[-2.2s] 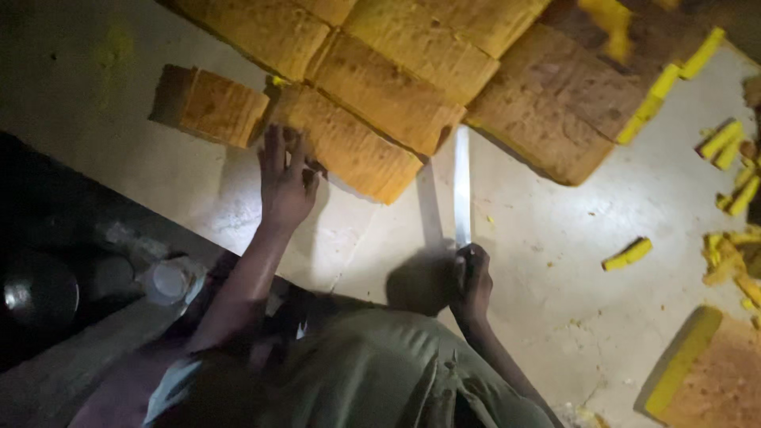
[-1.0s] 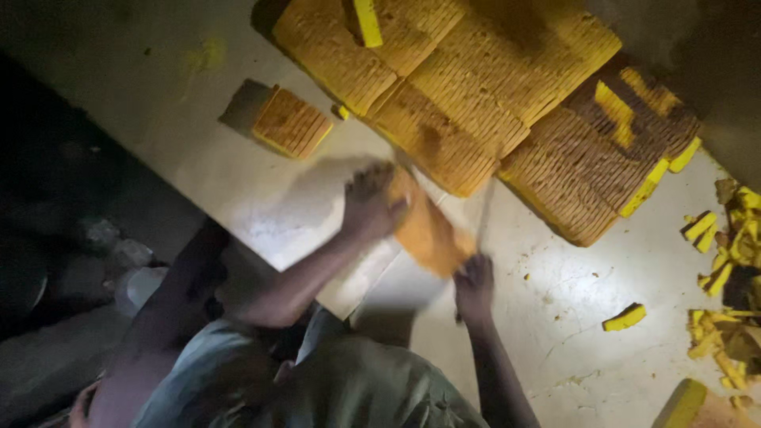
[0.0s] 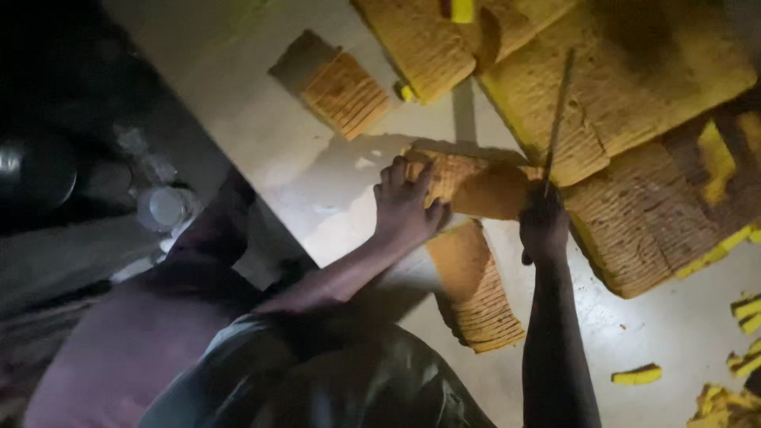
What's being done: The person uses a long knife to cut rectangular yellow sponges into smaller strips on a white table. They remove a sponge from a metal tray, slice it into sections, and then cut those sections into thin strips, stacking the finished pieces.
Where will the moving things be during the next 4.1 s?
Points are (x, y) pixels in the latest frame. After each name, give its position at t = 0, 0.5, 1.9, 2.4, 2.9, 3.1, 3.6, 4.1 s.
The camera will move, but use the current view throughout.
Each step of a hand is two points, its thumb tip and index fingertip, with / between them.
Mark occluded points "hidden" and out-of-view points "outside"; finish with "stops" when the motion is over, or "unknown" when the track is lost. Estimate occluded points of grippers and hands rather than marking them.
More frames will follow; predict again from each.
long knife: (555, 143) (356, 151) (544, 224) (555, 220) (593, 381) outside outside outside
sliced sponge block: (473, 285) (473, 285) (489, 215) (509, 148) (523, 262) stops
sliced sponge block: (473, 184) (287, 165) (302, 126) (302, 126) hidden hidden hidden hidden
left hand: (438, 205)/(427, 163) (261, 133)/(248, 112) (449, 222)/(472, 173) (459, 171)/(470, 116) (416, 300)/(422, 263) (427, 365)/(435, 327) outside unknown
right hand: (525, 208)/(531, 185) (368, 209)/(365, 188) (500, 271)/(509, 265) (510, 265)/(515, 254) (581, 421)/(580, 420) outside outside outside

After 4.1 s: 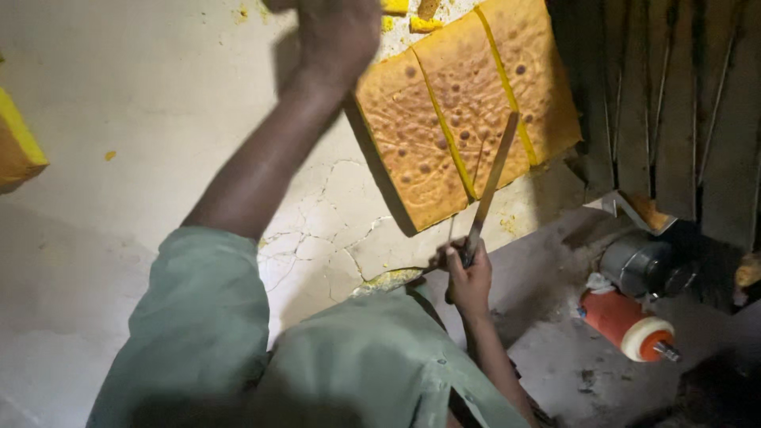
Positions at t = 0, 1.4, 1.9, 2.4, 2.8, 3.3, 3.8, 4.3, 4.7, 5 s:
long knife: (492, 184) (292, 277) (268, 278) (288, 260) (322, 296) (256, 289) (247, 259) (272, 275) (288, 318) (254, 261)
rectangular yellow sponge section: (408, 143) (194, 336) (202, 329) (199, 327) (195, 338) (202, 324) (202, 326) (206, 322) stops
right hand: (449, 249)/(452, 246) (330, 335)/(330, 309) (308, 342)/(312, 317) (316, 327)/(322, 309) (348, 352)/(349, 331) (294, 354)/(296, 323) (287, 329)/(293, 297) (302, 342)/(309, 305) (309, 361)/(322, 365) (292, 331)/(293, 295)

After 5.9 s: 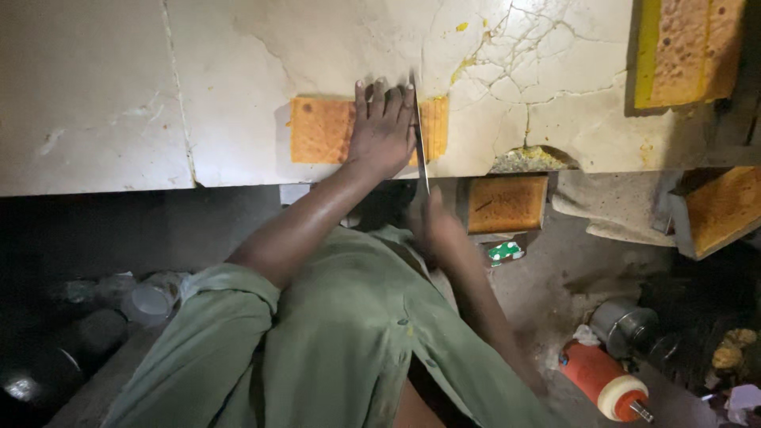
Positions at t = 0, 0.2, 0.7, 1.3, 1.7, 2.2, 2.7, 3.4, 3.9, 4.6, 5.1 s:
long knife: (421, 143) (416, 152) (421, 171) (411, 146) (403, 86) (400, 120) (403, 160) (392, 141) (397, 172) (387, 161) (383, 154)
left hand: (412, 132)/(406, 88) (412, 132)/(405, 87) (408, 132)/(401, 88) (402, 132)/(394, 87) (398, 126)/(391, 83) (396, 128)/(387, 86) (393, 132)/(382, 88) (388, 128)/(377, 85) (382, 129)/(371, 85) (374, 128)/(363, 85) (369, 127)/(360, 83)
right hand: (413, 218)/(438, 187) (414, 228)/(433, 196) (413, 245)/(432, 206) (397, 241)/(427, 187) (390, 180)/(411, 146) (390, 215)/(411, 182) (402, 227)/(415, 217) (395, 224)/(407, 188) (390, 252)/(413, 204) (377, 248)/(401, 203) (374, 237)/(397, 190)

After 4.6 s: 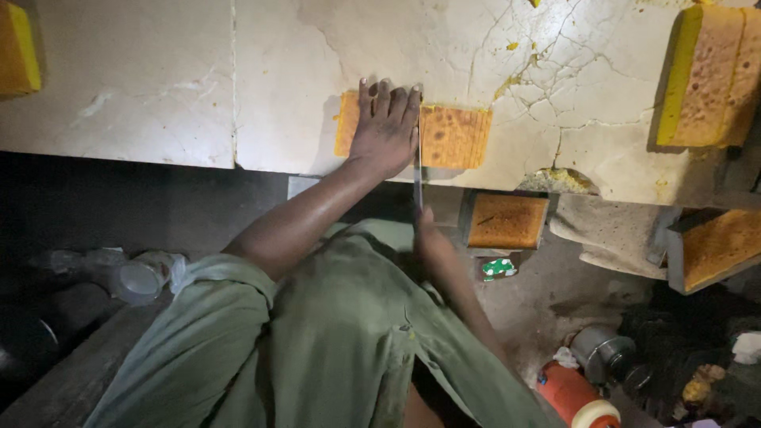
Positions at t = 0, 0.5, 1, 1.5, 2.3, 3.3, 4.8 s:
long knife: (419, 166) (419, 159) (412, 84) (406, 126) (407, 104) (401, 174) (385, 123)
left hand: (415, 133)/(411, 89) (410, 131)/(408, 87) (402, 119)/(399, 76) (402, 126)/(398, 85) (397, 129)/(396, 84) (390, 131)/(389, 86) (377, 126)/(376, 81)
right hand: (398, 251)/(427, 209) (399, 239)/(427, 196) (382, 171)/(406, 136) (396, 213)/(416, 178) (385, 193)/(414, 150) (372, 258)/(405, 218) (370, 204)/(395, 188)

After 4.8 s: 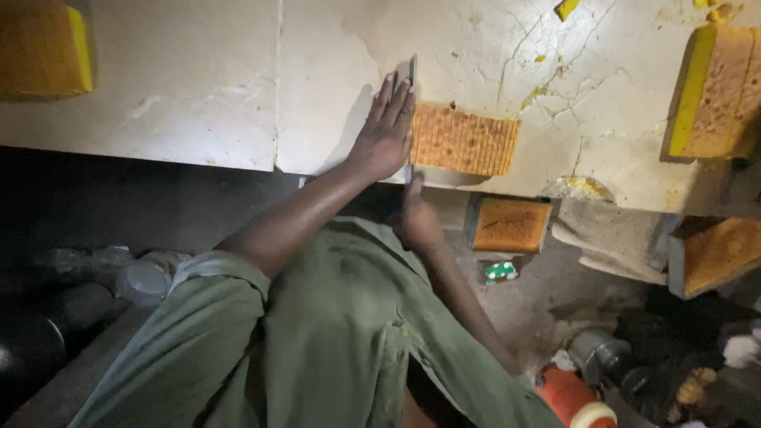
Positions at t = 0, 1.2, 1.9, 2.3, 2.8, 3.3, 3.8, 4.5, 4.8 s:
long knife: (411, 128) (402, 160) (399, 146) (398, 114) (398, 92) (391, 109) (390, 102) (545, 144) (510, 83)
thin yellow sponge trimming: hidden hidden hidden hidden hidden hidden (376, 122) (345, 15) (645, 4)
left hand: (407, 131)/(409, 88) (399, 132)/(397, 86) (394, 130)/(396, 83) (390, 125)/(391, 82) (381, 127)/(377, 83) (379, 128)/(381, 88) (367, 120)/(356, 79) (385, 7)/outside (391, 131)/(378, 85)
right hand: (395, 207)/(417, 192) (386, 242)/(414, 203) (396, 213)/(401, 214) (373, 205)/(395, 171) (383, 175)/(402, 150) (372, 200)/(391, 178) (372, 194)/(398, 167) (502, 211)/(518, 197) (503, 166)/(512, 155)

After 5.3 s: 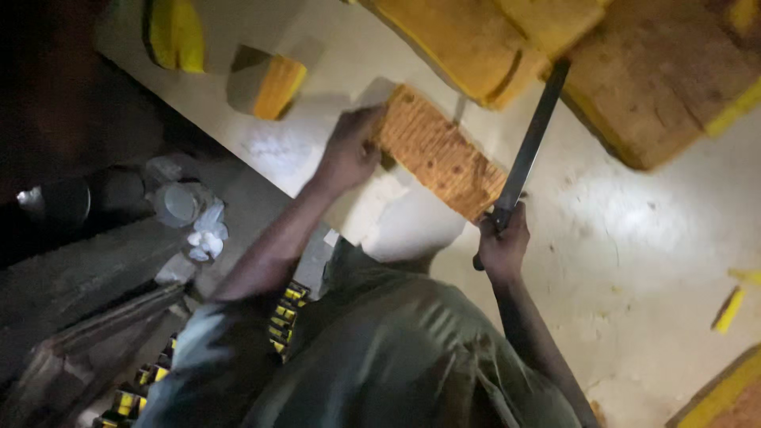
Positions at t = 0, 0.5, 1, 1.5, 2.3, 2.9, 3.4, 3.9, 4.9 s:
long knife: (529, 149) (564, 140) (518, 224) (625, 384) outside (679, 371) (584, 352) (607, 290) (618, 279)
rectangular yellow sponge section: (440, 152) (414, 97) stops
rectangular yellow sponge section: (728, 402) (728, 402) (728, 402) (728, 402) (728, 402) (587, 336) (568, 275) (573, 283) (566, 277)
thin yellow sponge slice: hidden (346, 55) (415, 128) hidden hidden hidden hidden hidden hidden
left hand: (376, 145)/(380, 107) (336, 56)/(340, 38) (411, 136)/(424, 110) (655, 327)/(694, 289) outside (575, 296)/(590, 270) (501, 327)/(509, 284) (605, 285)/(635, 254) (616, 271)/(652, 247)
right hand: (488, 219)/(500, 211) (501, 222)/(500, 210) (499, 283)/(502, 276) (569, 412)/(572, 408) outside (614, 404)/(623, 389) (539, 388)/(541, 380) (558, 334)/(579, 328) (567, 319)/(586, 311)

